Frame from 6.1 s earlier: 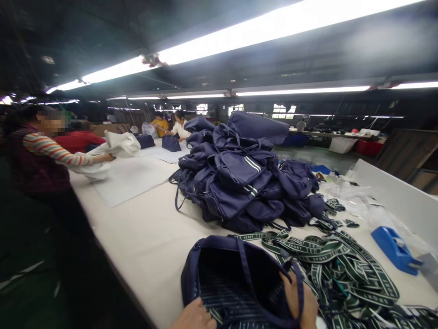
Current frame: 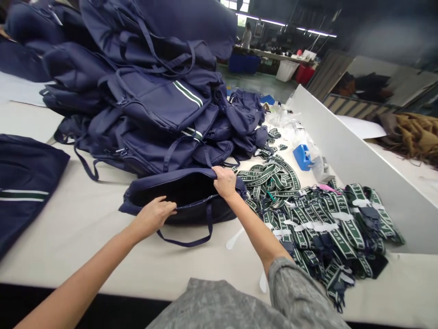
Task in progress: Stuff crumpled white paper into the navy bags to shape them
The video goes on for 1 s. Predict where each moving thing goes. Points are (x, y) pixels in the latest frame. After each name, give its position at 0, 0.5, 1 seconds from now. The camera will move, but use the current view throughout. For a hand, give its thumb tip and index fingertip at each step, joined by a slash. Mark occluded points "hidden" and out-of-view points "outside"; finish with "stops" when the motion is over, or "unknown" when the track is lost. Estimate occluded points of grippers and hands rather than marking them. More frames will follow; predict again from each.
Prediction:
navy bag with striped lining: (183, 196) (182, 204) (183, 210)
left hand: (176, 207)/(172, 212) (158, 231)/(174, 224) (163, 237)/(174, 241)
right hand: (219, 175)/(213, 165) (191, 227)/(192, 218) (192, 240)/(198, 237)

